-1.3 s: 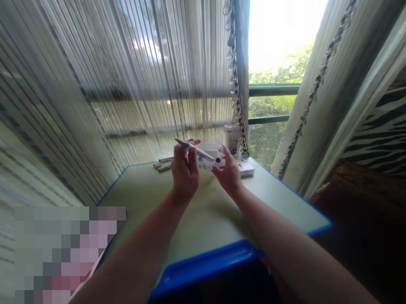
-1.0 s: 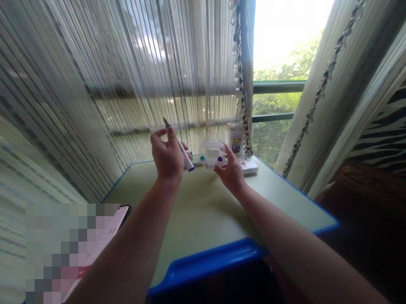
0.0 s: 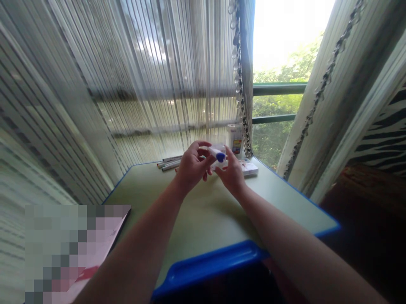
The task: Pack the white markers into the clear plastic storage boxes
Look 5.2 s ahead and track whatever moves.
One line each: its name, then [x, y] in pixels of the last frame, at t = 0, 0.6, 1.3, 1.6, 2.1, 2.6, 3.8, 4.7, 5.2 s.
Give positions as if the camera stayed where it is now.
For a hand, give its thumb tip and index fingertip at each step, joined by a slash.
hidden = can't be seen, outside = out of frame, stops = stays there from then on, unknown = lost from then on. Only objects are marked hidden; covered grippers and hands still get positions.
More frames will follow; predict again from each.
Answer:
white marker with blue end: [214, 154] [218, 152] [214, 162] [214, 161] [216, 160] [215, 159] [216, 161] stops
white marker with orange end: [181, 169] [181, 169] [181, 169] [181, 169] [181, 169] [181, 169] [193, 172] [187, 150] [188, 164]
left hand: [219, 153]/[212, 147] [219, 161]/[215, 156] [219, 165]/[217, 156] [220, 165]/[218, 159] [220, 165]/[217, 159] [219, 165]/[216, 158] [189, 174]/[186, 173] [190, 154]/[174, 154] [189, 166]/[176, 157]

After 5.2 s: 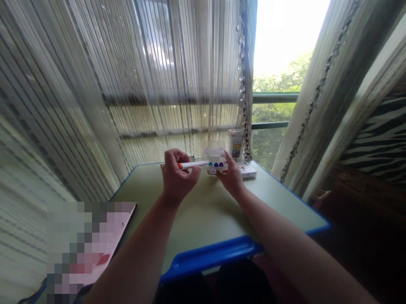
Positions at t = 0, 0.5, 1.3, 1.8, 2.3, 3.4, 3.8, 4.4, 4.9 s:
white marker with orange end: [193, 165] [206, 166] [204, 164] [205, 164] [205, 163] [199, 167] [205, 161] stops
white marker with dark green end: [181, 166] [181, 166] [181, 166] [181, 166] [181, 166] [181, 166] [196, 159] [195, 149] [190, 152]
left hand: [194, 166]/[183, 158] [207, 170]/[205, 158] [209, 167]/[204, 159] [207, 166]/[206, 161] [201, 168]/[201, 158] [184, 171]/[181, 167] [185, 164]/[185, 163] [186, 159]/[184, 156] [185, 159]/[182, 155]

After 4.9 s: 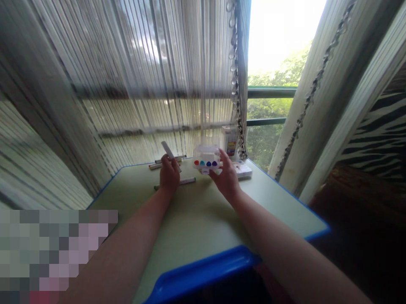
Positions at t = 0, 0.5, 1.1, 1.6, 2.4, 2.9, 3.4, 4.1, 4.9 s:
clear plastic storage box: [206, 160] [205, 162] [201, 163] [203, 163] [203, 163] [204, 164] [203, 163] [197, 166] [197, 166]
white marker with blue end: [209, 164] [207, 167] [203, 168] [205, 169] [206, 168] [206, 169] [206, 169] [200, 175] [201, 174]
white marker with dark green end: [170, 155] [167, 151] hidden [194, 179] hidden hidden hidden hidden [186, 201]
left hand: [174, 160]/[172, 155] [176, 155]/[172, 152] [188, 169]/[182, 158] [197, 173]/[197, 165] [160, 160]/[161, 154] [173, 160]/[179, 147] [192, 167]/[190, 157] [199, 171]/[196, 174] [202, 180]/[198, 174]
right hand: [210, 170]/[219, 149] [210, 172]/[215, 150] [207, 172]/[213, 149] [207, 174]/[212, 151] [209, 174]/[213, 151] [209, 174]/[213, 152] [208, 174]/[214, 151] [204, 179]/[206, 155] [202, 179]/[204, 157]

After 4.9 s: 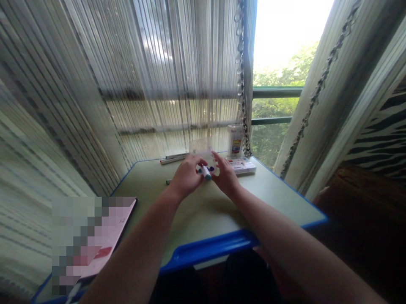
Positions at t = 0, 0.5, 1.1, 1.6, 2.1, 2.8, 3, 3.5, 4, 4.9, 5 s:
white marker with dark green end: [206, 172] [203, 161] [203, 161] [203, 162] [205, 161] [208, 160] [209, 160] [211, 160] [211, 158] [206, 163] [206, 163]
white marker with bright green end: [169, 182] [169, 182] [169, 182] [169, 182] [169, 182] [192, 178] [189, 180] [185, 163] [178, 159] [193, 170] [195, 170]
left hand: [209, 171]/[206, 166] [209, 169]/[208, 159] [207, 167]/[208, 160] [206, 165]/[206, 159] [206, 166]/[207, 157] [190, 180]/[189, 173] [184, 181]/[188, 179] [182, 165]/[185, 162] [196, 156]/[185, 152] [196, 168]/[196, 165] [197, 168]/[196, 165]
right hand: [209, 171]/[211, 151] [211, 170]/[214, 149] [211, 170]/[214, 149] [212, 170]/[214, 149] [212, 170]/[215, 148] [213, 169]/[217, 149] [214, 169]/[218, 149] [216, 167]/[221, 148] [215, 168]/[220, 149] [211, 171]/[215, 150] [212, 171]/[215, 150]

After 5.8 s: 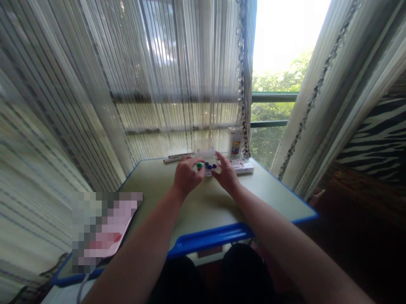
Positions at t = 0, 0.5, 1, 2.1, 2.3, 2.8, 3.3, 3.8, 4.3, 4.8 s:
clear plastic storage box: [207, 161] [207, 161] [208, 159] [204, 161] [206, 159] [208, 157] [213, 154] [216, 155] stops
white marker with blue end: [209, 167] [211, 166] [209, 165] [207, 166] [209, 165] [211, 163] [215, 159] stops
white marker with orange end: hidden hidden hidden [196, 167] [198, 166] [201, 163] [206, 158] stops
white marker with dark green end: [207, 164] [207, 162] [206, 161] [204, 162] [206, 161] [209, 160] [213, 156] stops
white marker with bright green end: [200, 165] [202, 163] [202, 162] [199, 162] [201, 160] [203, 158] [208, 154] stops
white marker with black end: [180, 155] [180, 155] [180, 155] [180, 155] [182, 152] [184, 157] [190, 147] [203, 120] [208, 120] [216, 136]
left hand: [202, 167]/[205, 163] [201, 165]/[204, 158] [198, 166]/[205, 161] [182, 155]/[182, 150] [187, 157]/[182, 151] [187, 158]/[188, 157] [191, 142]/[192, 142] [206, 124]/[203, 122] [213, 125]/[216, 111] [207, 152]/[221, 148]
right hand: [213, 171]/[214, 151] [213, 170]/[216, 150] [213, 170]/[215, 150] [210, 169]/[215, 150] [211, 169]/[214, 151] [213, 167]/[217, 149] [216, 163]/[224, 147] stops

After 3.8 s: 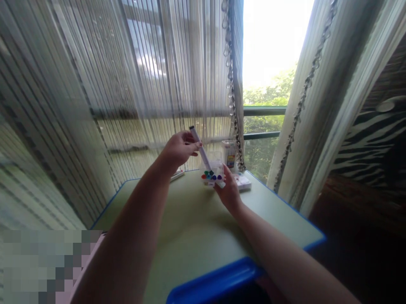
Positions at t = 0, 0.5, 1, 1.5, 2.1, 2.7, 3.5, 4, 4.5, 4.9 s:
white marker with black end: [200, 148] [206, 146] [215, 165] [208, 161] [205, 148] [216, 155] [220, 169] [218, 174] stops
left hand: [202, 143]/[198, 141] [209, 144]/[211, 130] [203, 174]/[219, 168] [207, 170]/[208, 163] [207, 133]/[212, 132] [218, 151]/[211, 144] [217, 174]/[216, 173] [215, 173]/[220, 174] [212, 172]/[219, 173] [213, 176]/[216, 178]

